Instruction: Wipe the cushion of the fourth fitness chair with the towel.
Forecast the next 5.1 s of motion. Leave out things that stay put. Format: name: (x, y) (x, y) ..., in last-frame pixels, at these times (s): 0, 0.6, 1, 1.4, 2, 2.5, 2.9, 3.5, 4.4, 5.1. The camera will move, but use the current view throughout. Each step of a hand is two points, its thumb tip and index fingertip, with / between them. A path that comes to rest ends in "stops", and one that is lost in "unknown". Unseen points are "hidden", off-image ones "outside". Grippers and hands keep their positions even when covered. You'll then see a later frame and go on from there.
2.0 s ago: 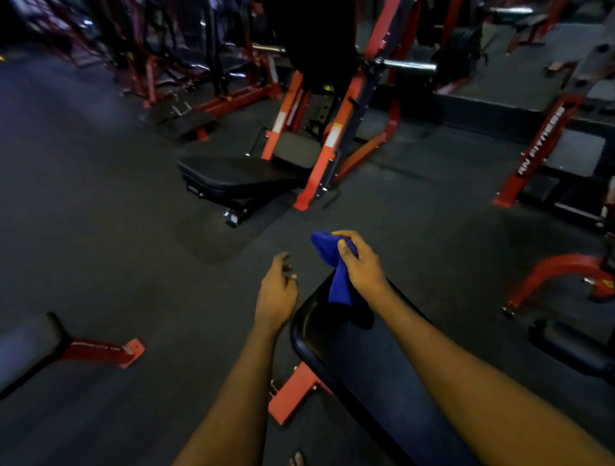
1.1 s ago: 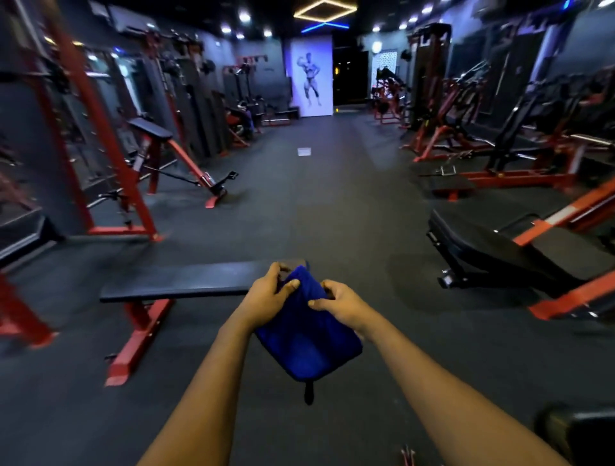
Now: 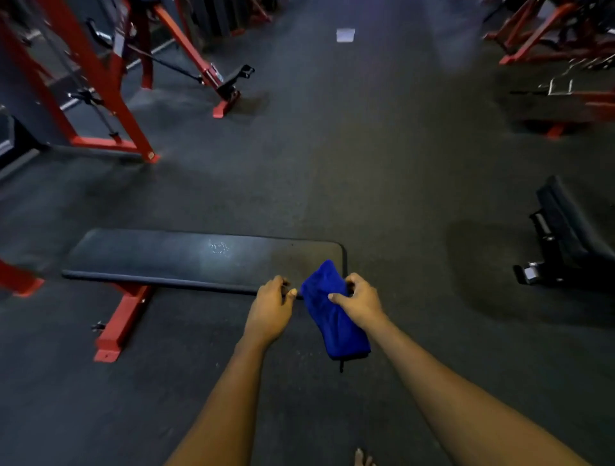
blue microfiber towel: (334, 310) (331, 271) (330, 274) (333, 261) (333, 253) (327, 253) (330, 271) (332, 258) (301, 276) (297, 270)
left hand: (294, 290)/(290, 289) (285, 275)/(279, 270) (294, 279)/(281, 268) (295, 277)/(281, 269) (295, 277)/(281, 269) (293, 278)/(280, 268) (278, 277)/(260, 285) (280, 278)/(260, 283) (259, 286)/(247, 284) (259, 281)/(245, 282)
right hand: (329, 295)/(339, 291) (324, 263)/(334, 261) (319, 270)/(326, 256) (325, 253)/(330, 241) (322, 240)/(326, 231) (316, 246)/(320, 234) (321, 273)/(321, 258) (322, 258)/(315, 248) (286, 280)/(276, 271) (282, 275)/(274, 262)

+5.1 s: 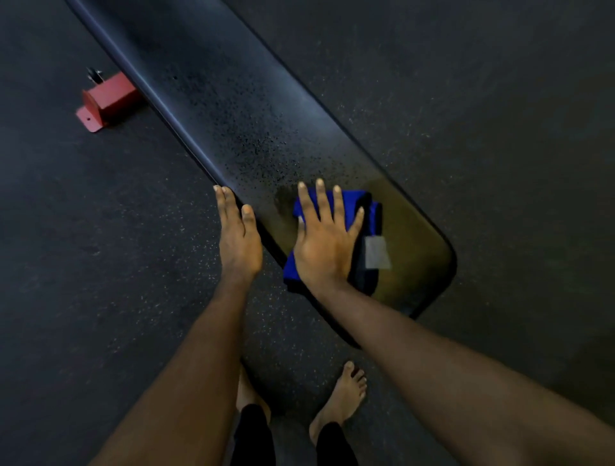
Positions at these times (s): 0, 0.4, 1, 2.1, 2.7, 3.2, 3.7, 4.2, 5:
blue microfiber towel: (334, 240) (415, 265) (399, 254) (363, 187) (371, 224) (367, 276) (285, 199) (254, 199) (400, 260)
left hand: (248, 205)/(227, 184) (261, 198)/(226, 189) (262, 198)/(226, 188) (209, 148)/(176, 131) (213, 143)/(179, 133) (226, 156)/(192, 145) (201, 146)/(188, 141) (176, 125)/(170, 122) (199, 128)/(174, 123)
right hand: (302, 226)/(308, 189) (398, 247)/(417, 219) (384, 232)/(399, 208) (347, 167)/(362, 144) (356, 204)/(377, 184) (358, 256)/(385, 240) (264, 176)/(280, 149) (230, 189)/(243, 156) (398, 236)/(428, 227)

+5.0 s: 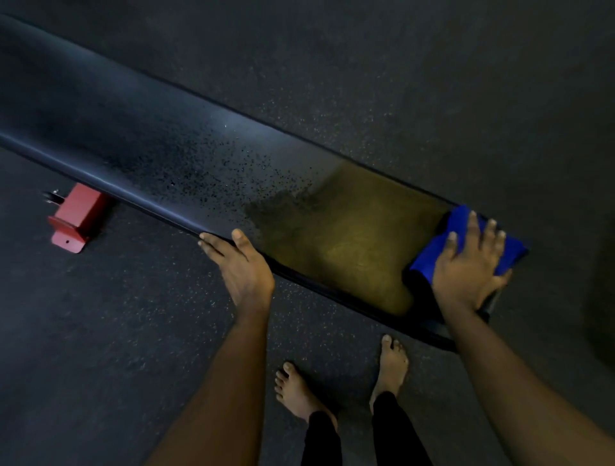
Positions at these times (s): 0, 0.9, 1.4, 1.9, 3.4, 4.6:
blue microfiber towel: (463, 259) (312, 229) (312, 207) (257, 137) (243, 208) (281, 171)
left hand: (237, 229)/(204, 232) (214, 225)/(184, 228) (184, 205)/(153, 213) (185, 211)/(154, 214) (148, 212)/(142, 209) (168, 199)/(139, 205)
right hand: (452, 240)/(472, 220) (283, 222)/(282, 190) (287, 209)/(277, 178) (230, 135)/(218, 112) (221, 218)/(195, 195) (256, 171)/(246, 145)

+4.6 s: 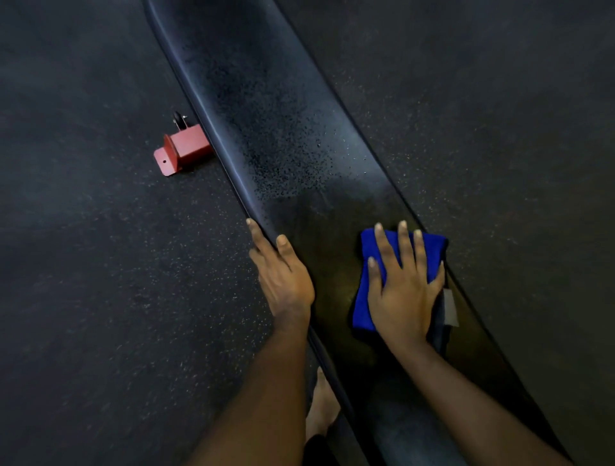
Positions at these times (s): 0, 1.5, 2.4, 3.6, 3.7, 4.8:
blue microfiber towel: (401, 281) (351, 145) (346, 185) (257, 155) (261, 192) (299, 117)
left hand: (280, 237)/(251, 220) (238, 157)/(215, 144) (214, 136)/(202, 122) (170, 118)/(190, 114) (168, 118)/(196, 120) (204, 121)/(189, 114)
right hand: (376, 262)/(384, 230) (328, 126)/(345, 102) (321, 173)/(333, 145) (229, 153)/(229, 117) (236, 200)/(228, 158) (275, 103)/(281, 75)

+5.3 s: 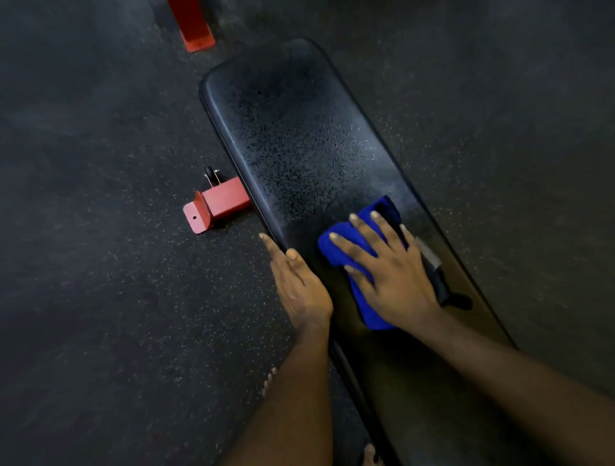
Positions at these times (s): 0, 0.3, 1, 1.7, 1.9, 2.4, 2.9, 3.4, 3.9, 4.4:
blue microfiber towel: (375, 261) (389, 218) (392, 204) (319, 201) (326, 196) (292, 238) (296, 237) (258, 147) (329, 120) (362, 136)
left hand: (288, 253)/(262, 237) (289, 253)/(263, 237) (289, 251)/(262, 234) (278, 253)/(262, 236) (327, 197)/(297, 187) (323, 223)/(291, 198) (338, 235)/(314, 205) (294, 152)/(282, 123) (351, 142)/(365, 115) (383, 160)/(398, 135)
right hand: (350, 266)/(338, 233) (358, 206)/(365, 175) (373, 191)/(370, 165) (300, 190)/(295, 159) (437, 181)/(438, 194) (432, 192)/(429, 219) (434, 191)/(427, 219) (433, 191)/(424, 222) (435, 196)/(425, 227) (435, 194)/(423, 228)

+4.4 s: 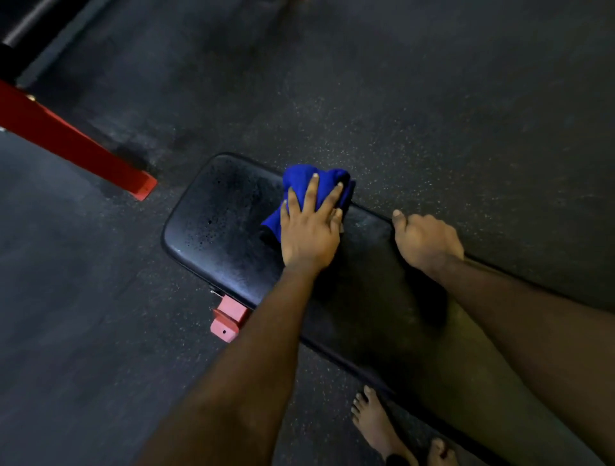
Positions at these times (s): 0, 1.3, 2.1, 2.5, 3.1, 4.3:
blue microfiber towel: (307, 207) (258, 206) (236, 208) (232, 250) (197, 254) (195, 191)
left hand: (337, 214)/(335, 186) (278, 216)/(280, 189) (260, 222)/(257, 197) (261, 258)/(250, 230) (228, 246)/(207, 231) (219, 190)/(209, 168)
right hand: (398, 211)/(410, 241) (356, 190)/(363, 210) (334, 180)/(341, 203) (332, 180)/(341, 201) stops

